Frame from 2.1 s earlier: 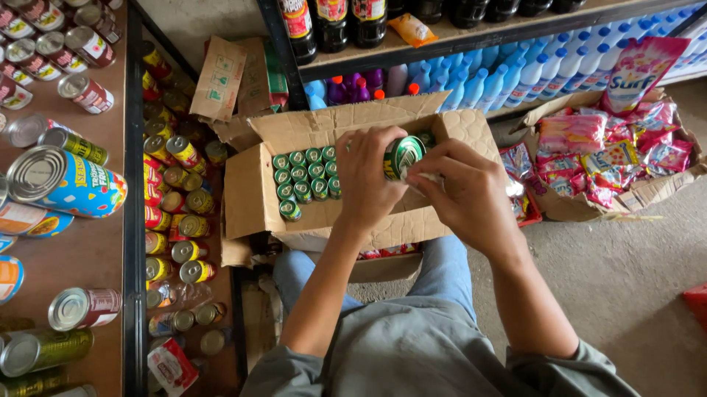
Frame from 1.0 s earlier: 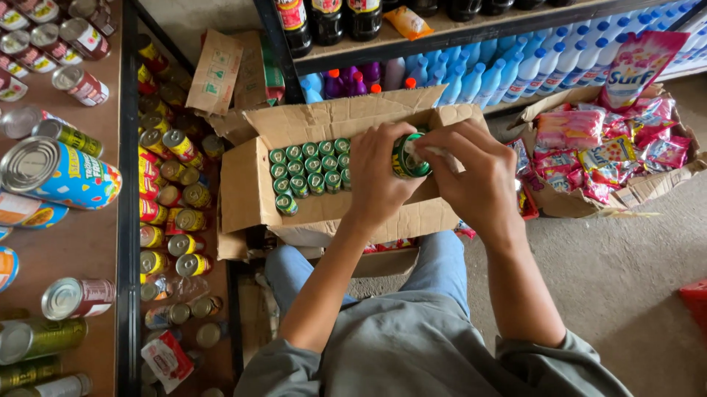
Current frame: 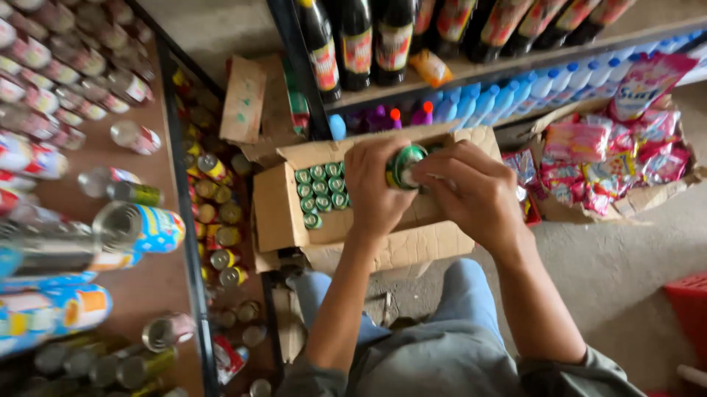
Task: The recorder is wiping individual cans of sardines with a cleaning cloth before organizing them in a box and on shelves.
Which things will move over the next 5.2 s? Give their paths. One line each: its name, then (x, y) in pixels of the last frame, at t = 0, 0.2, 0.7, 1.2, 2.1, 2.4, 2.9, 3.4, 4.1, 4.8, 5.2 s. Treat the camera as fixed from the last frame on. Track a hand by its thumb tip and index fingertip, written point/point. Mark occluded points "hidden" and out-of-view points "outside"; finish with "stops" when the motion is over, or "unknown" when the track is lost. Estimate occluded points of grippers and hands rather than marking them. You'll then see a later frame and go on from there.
green sardine can: (405, 167) (429, 120) outside (602, 9) (548, 9) outside outside outside outside outside outside
small white cleaning cloth: (411, 174) (431, 121) outside outside outside outside outside outside outside outside outside
left hand: (419, 159)/(409, 139) (440, 108)/(438, 82) outside outside outside outside outside outside outside outside outside
right hand: (414, 168)/(410, 171) (443, 106)/(433, 112) outside outside outside outside outside outside outside outside outside

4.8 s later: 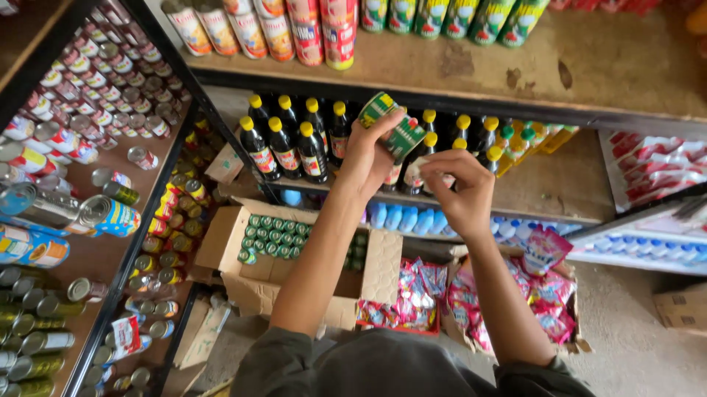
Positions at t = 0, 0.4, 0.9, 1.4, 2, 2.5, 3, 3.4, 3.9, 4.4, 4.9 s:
green sardine can: (391, 126) (416, 56) outside (350, 111) (280, 247) (280, 270) (270, 263) hidden hidden hidden hidden
small white cleaning cloth: (419, 172) (445, 79) (447, 79) (393, 121) (306, 261) (298, 283) (291, 276) (248, 232) (329, 173) (434, 89) (429, 96)
left hand: (402, 112)/(386, 107) (437, 66)/(406, 11) outside (367, 117)/(331, 89) (288, 255)/(272, 234) (285, 279)/(274, 263) (278, 272)/(266, 258) (248, 230)/(238, 219) (325, 176)/(320, 162) (393, 92)/(392, 65) outside
right hand: (424, 168)/(420, 168) (451, 83)/(453, 76) (449, 81)/(448, 78) (396, 118)/(394, 119) (299, 250)/(296, 251) (292, 278)/(290, 272) (287, 277)/(286, 270) (255, 228)/(246, 221) (330, 175)/(325, 156) (433, 97)/(431, 88) (431, 100)/(430, 96)

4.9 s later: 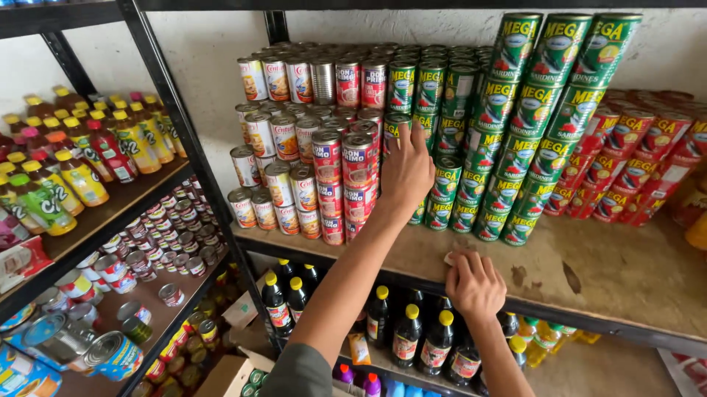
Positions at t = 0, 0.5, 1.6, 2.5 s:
small white cleaning cloth: (451, 259) (453, 265) (516, 267) (514, 245)
green sardine can: (397, 132) (414, 141) (431, 238) (431, 214)
left hand: (428, 159)/(417, 125) (417, 154)/(423, 141) (438, 247)/(433, 231) (497, 92)/(480, 70)
right hand: (454, 264)/(452, 259) (457, 271)/(454, 267) (523, 274)/(516, 270) (521, 251)/(514, 243)

